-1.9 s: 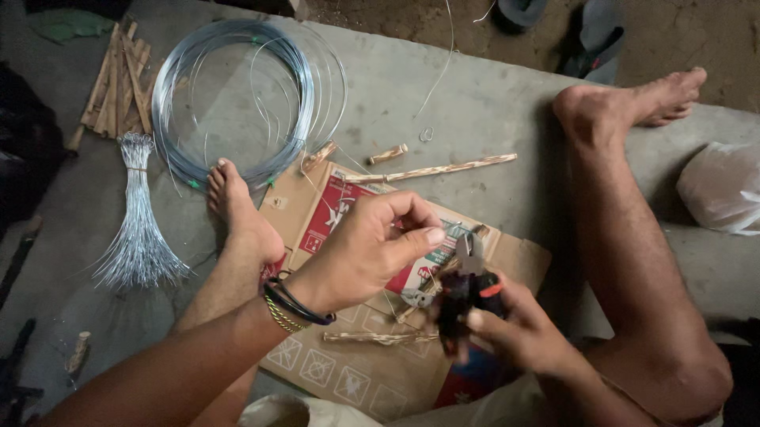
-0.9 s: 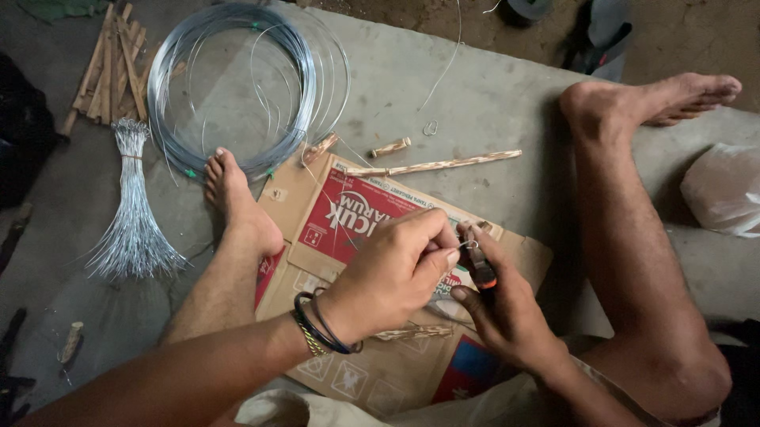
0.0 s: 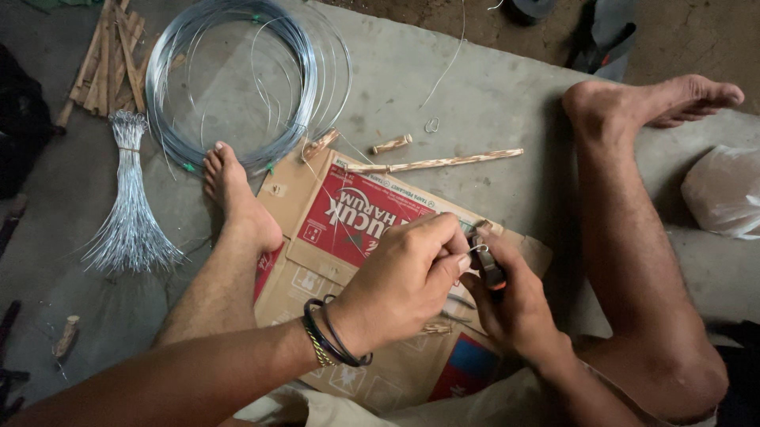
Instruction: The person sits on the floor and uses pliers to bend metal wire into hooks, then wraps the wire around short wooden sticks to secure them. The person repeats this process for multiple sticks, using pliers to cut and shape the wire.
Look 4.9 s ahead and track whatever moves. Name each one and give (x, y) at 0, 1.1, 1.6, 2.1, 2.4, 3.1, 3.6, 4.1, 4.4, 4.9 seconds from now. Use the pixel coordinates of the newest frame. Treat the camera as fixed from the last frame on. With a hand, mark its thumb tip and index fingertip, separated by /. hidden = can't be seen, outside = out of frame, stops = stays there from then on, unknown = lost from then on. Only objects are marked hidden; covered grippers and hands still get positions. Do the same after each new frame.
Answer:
orange and black wire cutters: (488, 263) (489, 252) (511, 226) (524, 238) stops
grey metal pliers: (458, 308) (458, 308) (458, 308) (409, 292) (414, 294) (456, 238) (490, 239) (490, 246) (485, 255) (490, 239)
metal wire hook piece: (473, 250) (465, 239) (435, 198) (407, 182) (411, 182) (431, 202) (457, 242) (455, 249) (460, 257) (446, 233)
left hand: (465, 256)/(453, 256) (464, 247)/(468, 235) (430, 211)/(424, 208) (407, 188)/(409, 179) (408, 188)/(411, 176) (423, 214)/(424, 205) (444, 244)/(449, 243) (446, 253)/(447, 253) (450, 260)/(449, 261) (438, 240)/(437, 236)
right hand: (466, 278)/(485, 236) (473, 274)/(488, 226) (510, 248)/(529, 218) (437, 294)/(427, 271) (430, 299)/(428, 283) (452, 256)/(452, 247) (478, 257)/(483, 221) (474, 269)/(475, 239) (473, 276)/(474, 245) (469, 267)/(474, 238)

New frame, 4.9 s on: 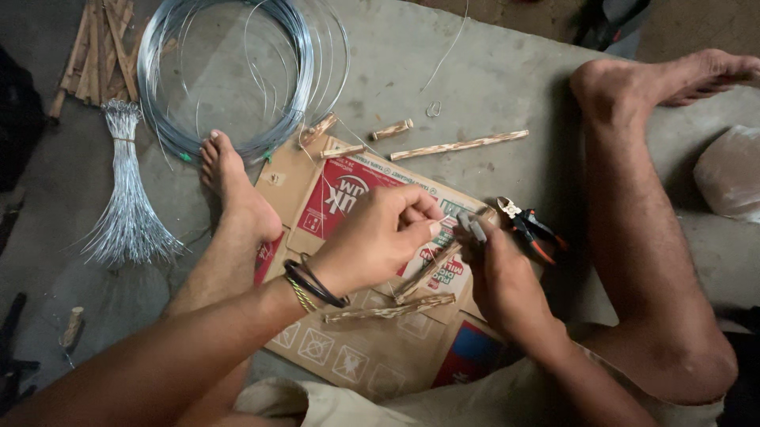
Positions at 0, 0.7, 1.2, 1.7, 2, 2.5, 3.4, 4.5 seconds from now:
grey metal pliers: (474, 230) (496, 249) (500, 264) (498, 263) (488, 236) (475, 235) (491, 215) (494, 227)
metal wire hook piece: (444, 219) (472, 247) (487, 267) (489, 267) (472, 240) (471, 237) (470, 223) (479, 234)
left hand: (436, 227)/(436, 223) (462, 249)/(465, 249) (478, 268)/(476, 271) (484, 270)/(478, 275) (460, 240)/(458, 233) (460, 242)/(453, 238) (455, 239)/(455, 245) (463, 247)/(462, 250)
right hand: (469, 254)/(474, 224) (465, 262)/(475, 235) (480, 273)/(498, 246) (484, 270)/(502, 245) (477, 257)/(487, 228) (472, 253)/(485, 230) (479, 235)/(494, 210) (482, 248)/(494, 238)

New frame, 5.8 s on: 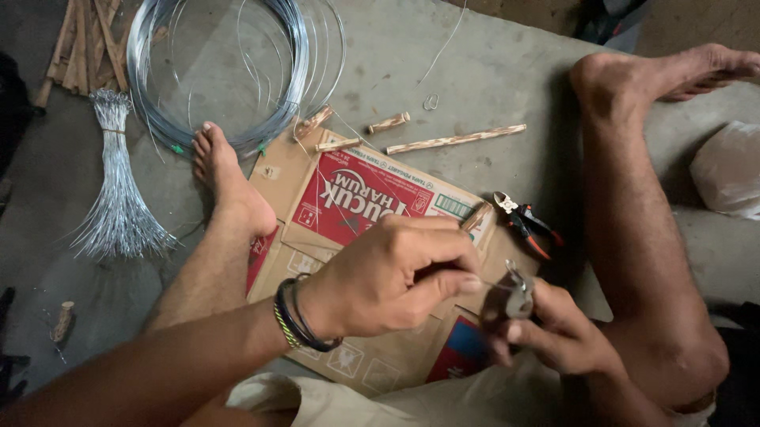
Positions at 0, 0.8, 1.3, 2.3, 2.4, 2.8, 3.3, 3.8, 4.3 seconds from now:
grey metal pliers: (515, 299) (510, 259) (516, 268) (527, 266) (528, 265) (521, 267) (509, 252) (504, 259) (505, 257)
metal wire hook piece: (494, 285) (490, 249) (497, 262) (510, 272) (510, 271) (507, 272) (494, 253) stops
left hand: (477, 284)/(468, 276) (470, 258)/(461, 252) (476, 270)/(467, 264) (493, 281)/(484, 277) (492, 281)/(483, 277) (494, 280)/(480, 275) (479, 263)/(469, 265) stops
right hand: (509, 332)/(492, 319) (487, 259)/(490, 238) (486, 260)/(483, 246) (502, 258)/(522, 239) (502, 260)/(522, 241) (501, 280)/(506, 265) (492, 268)/(495, 244) (484, 263)/(494, 240) (488, 263)/(501, 237)

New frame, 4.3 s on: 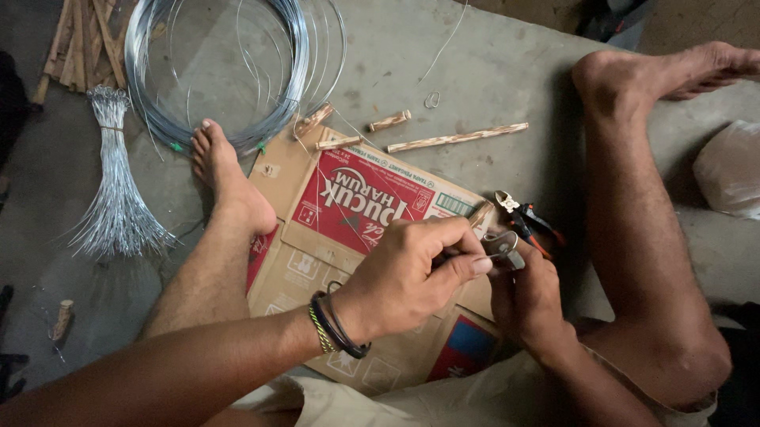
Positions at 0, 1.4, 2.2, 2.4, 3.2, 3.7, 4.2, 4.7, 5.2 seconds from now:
grey metal pliers: (507, 256) (467, 263) (464, 256) (461, 255) (470, 223) (517, 200) (533, 203) stops
metal wire hook piece: (499, 253) (450, 197) (440, 215) (446, 206) (449, 190) (425, 172) (429, 190) (452, 196) (434, 191)
short wooden stick with wire attached: (338, 142) (338, 142) (338, 142) (338, 142) (338, 142) (338, 142) (338, 142) (338, 142) (350, 132)
left hand: (485, 263)/(474, 264) (453, 208)/(451, 212) (441, 202)/(438, 203) (451, 217)/(451, 211) (447, 199)/(453, 194) (429, 176)/(434, 174) (431, 181)/(433, 180) (316, 114)/(312, 104) (340, 125)/(345, 125)
right hand: (490, 262)/(503, 236) (446, 278)/(446, 248) (451, 270)/(444, 267) (448, 266)/(439, 263) (456, 228)/(450, 220) (514, 219)/(537, 202) (459, 240)/(446, 230) (445, 241)/(433, 237) (431, 242)/(420, 240)

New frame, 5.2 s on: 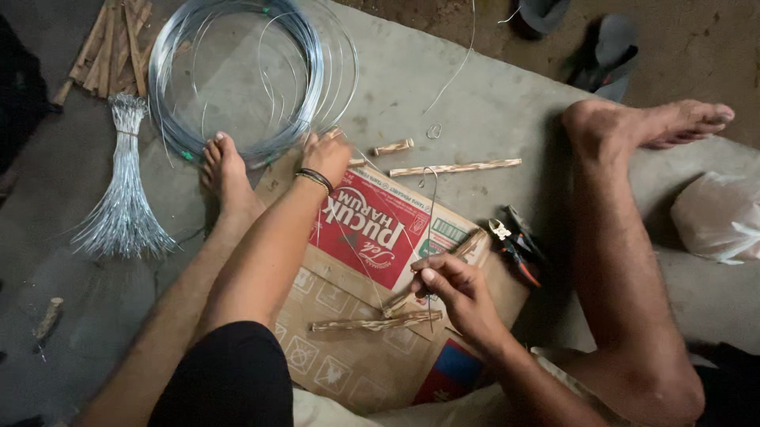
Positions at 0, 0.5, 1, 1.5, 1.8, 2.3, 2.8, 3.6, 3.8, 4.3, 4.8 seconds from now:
metal wire hook piece: (431, 225) (438, 218) (431, 212) (404, 211) (406, 210) (410, 197) (419, 200) (419, 197) (419, 195) stops
short wooden stick with wire attached: (353, 163) (380, 184) (375, 264) (354, 318) (358, 299) (351, 287) (362, 284) (349, 296) (350, 293) (349, 292) (359, 286)
long mottled wooden stick with wire attached: (376, 323) (363, 344) hidden hidden hidden hidden hidden hidden hidden hidden hidden
left hand: (343, 155)/(347, 154) (373, 195)/(382, 175) (376, 241)/(394, 214) (393, 272)/(393, 231) (399, 258)/(396, 220) (399, 245)/(398, 210) (400, 248)/(402, 215) stops
right hand: (425, 274)/(415, 272) (428, 268)/(417, 264) (407, 291)/(395, 272) (386, 274)/(378, 254) (390, 252)/(382, 239) (384, 251)/(381, 234) (388, 249)/(387, 239) (390, 256)/(388, 237) (393, 256)/(386, 238) (389, 257)/(398, 246) (393, 255)/(390, 243)

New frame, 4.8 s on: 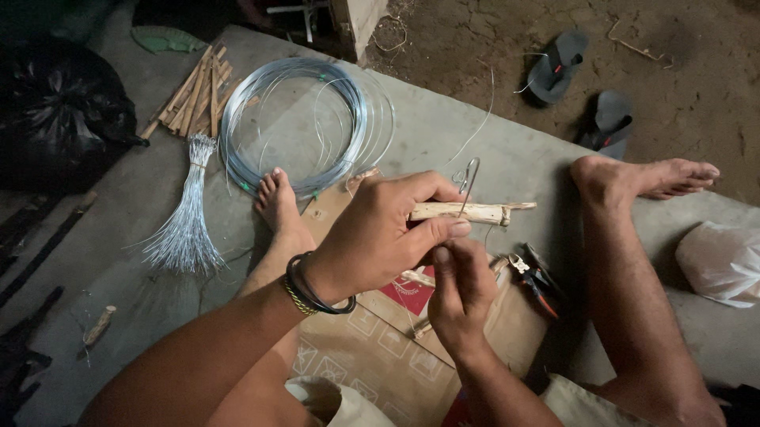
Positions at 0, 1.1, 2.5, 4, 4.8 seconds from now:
metal wire hook piece: (468, 193) (465, 190) (460, 185) (502, 242) (509, 256)
short wooden stick with wire attached: (460, 212) (455, 210) (453, 202) (481, 246) (485, 259)
long mottled wooden stick with wire attached: (418, 278) hidden (432, 257) (455, 282) (462, 285)
left hand: (462, 224)/(458, 206) (460, 217)/(457, 205) (456, 204)/(447, 191) (486, 252)/(494, 234) (489, 265)/(497, 246)
right hand: (439, 254)/(436, 244) (429, 255)/(423, 251) (392, 313)/(395, 280) (460, 242)/(446, 232) (466, 259)/(447, 241)

